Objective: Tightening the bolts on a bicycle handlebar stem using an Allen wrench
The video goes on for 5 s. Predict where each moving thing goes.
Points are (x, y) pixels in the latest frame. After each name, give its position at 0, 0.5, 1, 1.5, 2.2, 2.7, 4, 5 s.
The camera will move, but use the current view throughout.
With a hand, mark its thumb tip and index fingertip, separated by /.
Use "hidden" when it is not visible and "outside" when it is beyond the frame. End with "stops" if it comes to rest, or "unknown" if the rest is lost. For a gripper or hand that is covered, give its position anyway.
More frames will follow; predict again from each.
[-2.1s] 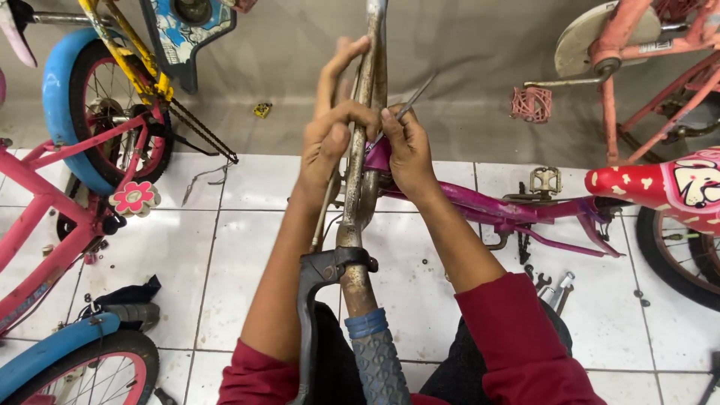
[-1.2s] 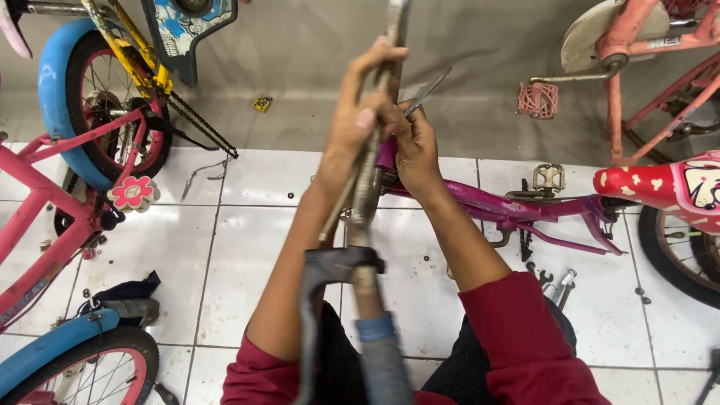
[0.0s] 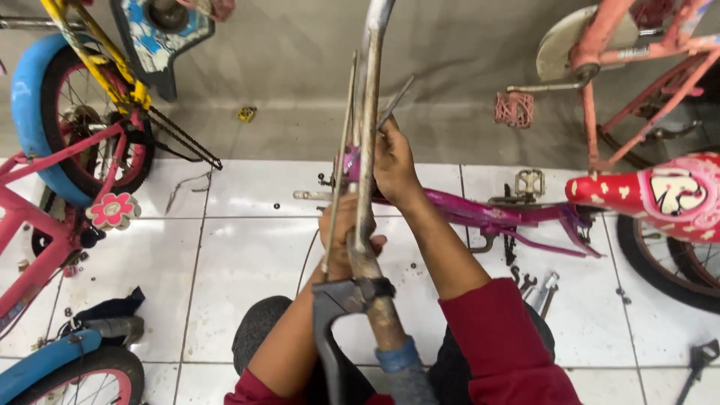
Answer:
metal Allen wrench: (388, 110) (390, 116) (388, 122) (389, 123) (394, 137) (386, 127) (378, 129) (382, 133)
rusty bicycle handlebar with blue grip and brake lever: (364, 169) (361, 172) (354, 173) (351, 169) (346, 169) (355, 169) (346, 170) (352, 188)
left hand: (389, 236)/(372, 234) (382, 226)/(368, 238) (362, 214)/(357, 232) (358, 217)/(358, 234) (351, 223)/(354, 239) (356, 221)/(356, 239) (340, 205)/(338, 248) (299, 207)/(300, 244)
right hand: (368, 128)/(357, 135) (366, 134)/(358, 140) (361, 128)/(360, 139) (363, 128)/(364, 139) (421, 123)/(386, 101) (387, 124)/(344, 125) (376, 138)/(346, 132) (380, 133)/(347, 126)

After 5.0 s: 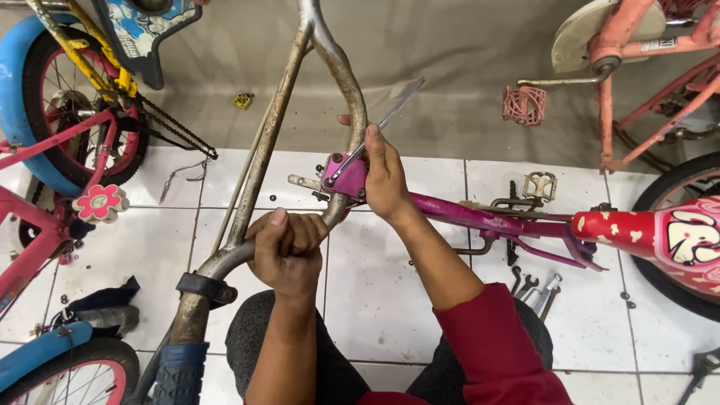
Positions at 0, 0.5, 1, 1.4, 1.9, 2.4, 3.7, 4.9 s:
metal Allen wrench: (378, 128) (375, 130) (379, 130) (382, 131) (379, 129) (377, 114) (394, 145) (341, 247)
rusty bicycle handlebar with blue grip and brake lever: (341, 194) (337, 189) (340, 188) (342, 187) (331, 189) (327, 185) (333, 194) (339, 183)
left hand: (280, 216)/(281, 256) (263, 219)/(261, 257) (247, 208)/(250, 244) (254, 213)/(253, 249) (311, 220)/(313, 260) (326, 205)/(338, 244) (303, 205)/(317, 241) (297, 200)/(312, 233)
right hand: (375, 131)/(339, 118) (376, 127)/(334, 120) (375, 129)/(343, 109) (375, 132)/(340, 113) (377, 128)/(337, 116) (375, 114)/(337, 109) (419, 138)/(408, 128) (364, 222)/(360, 183)

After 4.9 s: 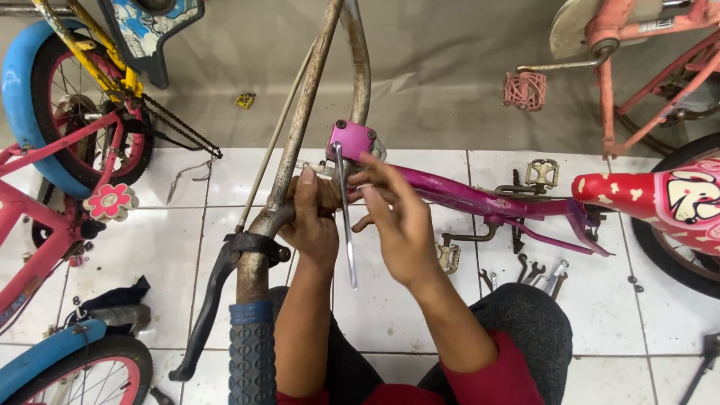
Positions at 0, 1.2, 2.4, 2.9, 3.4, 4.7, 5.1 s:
metal Allen wrench: (345, 216) (420, 136) (352, 136) (345, 121) (365, 85) (342, 149) (332, 147)
rusty bicycle handlebar with blue grip and brake lever: (342, 160) (336, 162) (323, 156) (322, 156) (328, 158) (323, 160) (328, 156)
right hand: (367, 188)/(362, 156) (394, 112)/(395, 123) (356, 133)/(346, 134) (347, 115)/(339, 123) (342, 117)/(342, 125) (332, 147)/(342, 156) (335, 153)/(328, 166)

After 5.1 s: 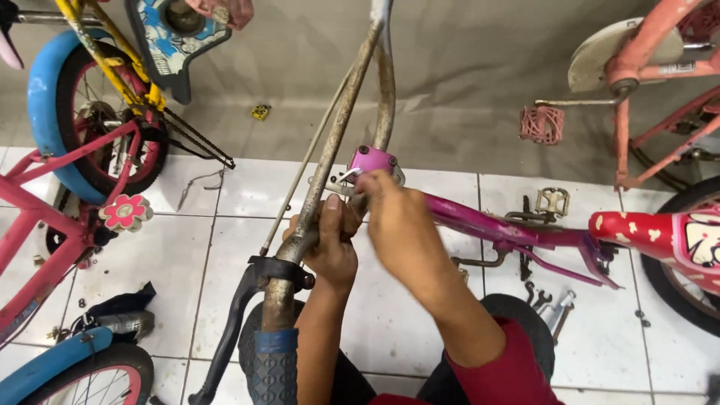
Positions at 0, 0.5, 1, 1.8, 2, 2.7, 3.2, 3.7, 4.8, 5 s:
metal Allen wrench: (362, 174) (430, 166) (463, 143) (432, 220) (432, 220) (414, 168) (417, 153) (417, 212) (450, 163) (446, 160)
left hand: (328, 199)/(346, 234) (329, 194)/(343, 234) (332, 199)/(343, 232) (324, 199)/(339, 234) (325, 198)/(340, 231) (333, 192)/(346, 234) (329, 197)/(345, 236) (319, 198)/(339, 235) (320, 197)/(331, 228) (318, 198)/(327, 230)
right hand: (366, 181)/(355, 192) (414, 146)/(404, 154) (410, 143)/(408, 151) (400, 158)/(404, 184) (395, 162)/(399, 184) (366, 153)/(370, 173) (361, 159)/(369, 165) (351, 174)/(366, 179) (411, 144)/(415, 171) (407, 139)/(414, 168)

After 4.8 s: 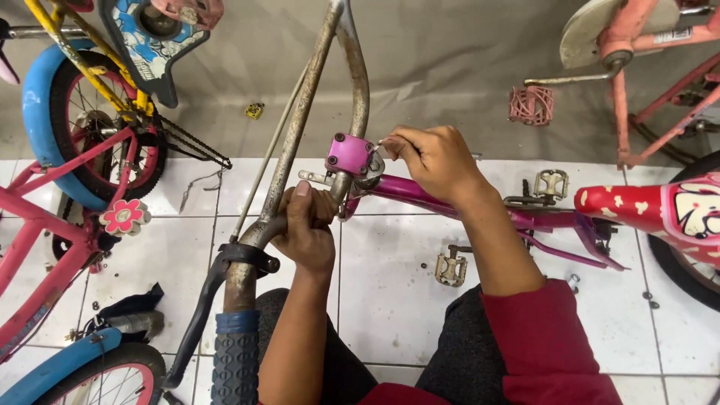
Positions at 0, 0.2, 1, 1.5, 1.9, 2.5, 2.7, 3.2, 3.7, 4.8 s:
metal Allen wrench: (428, 147) (423, 145) (415, 162) (430, 138) (435, 158) (391, 166) (386, 172) (377, 143) (388, 138) (394, 141)
rusty bicycle handlebar with blue grip and brake lever: (340, 178) (335, 178) (335, 178) (338, 176) (336, 176) (330, 185) stops
right hand: (387, 131)/(394, 158) (382, 126)/(394, 155) (372, 148)/(372, 138) (379, 143)/(370, 134) (377, 147)/(375, 139) (356, 153)/(350, 151) (335, 160)/(330, 156) (334, 149)/(328, 145) (326, 155)/(319, 149) (341, 128)/(340, 125)

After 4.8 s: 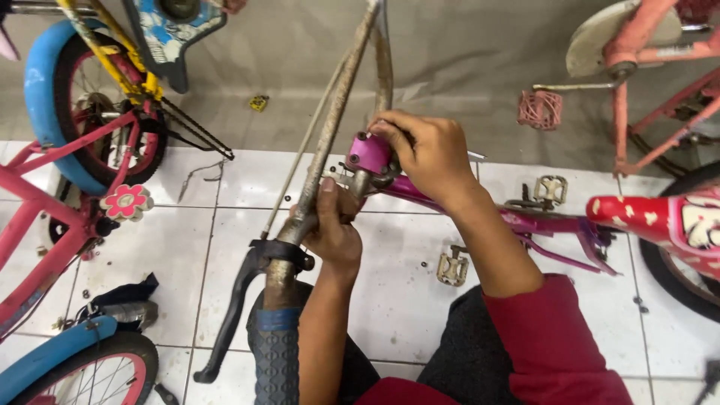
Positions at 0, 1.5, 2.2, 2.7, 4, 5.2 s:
metal Allen wrench: (428, 141) (374, 196) (418, 128) (416, 123) (369, 147) (425, 138)
rusty bicycle handlebar with blue grip and brake lever: (358, 177) (346, 171) (362, 182) (364, 186) (345, 176) (360, 193)
left hand: (324, 185)/(348, 220) (327, 184)/(345, 214) (343, 195)/(360, 227) (334, 197)/(348, 232) (322, 199)/(341, 230) (331, 206)/(344, 240)
right hand: (377, 125)/(374, 122) (359, 140)/(357, 130) (375, 131)/(368, 129) (373, 140)/(369, 136) (356, 143)/(362, 139) (375, 142)/(374, 135)

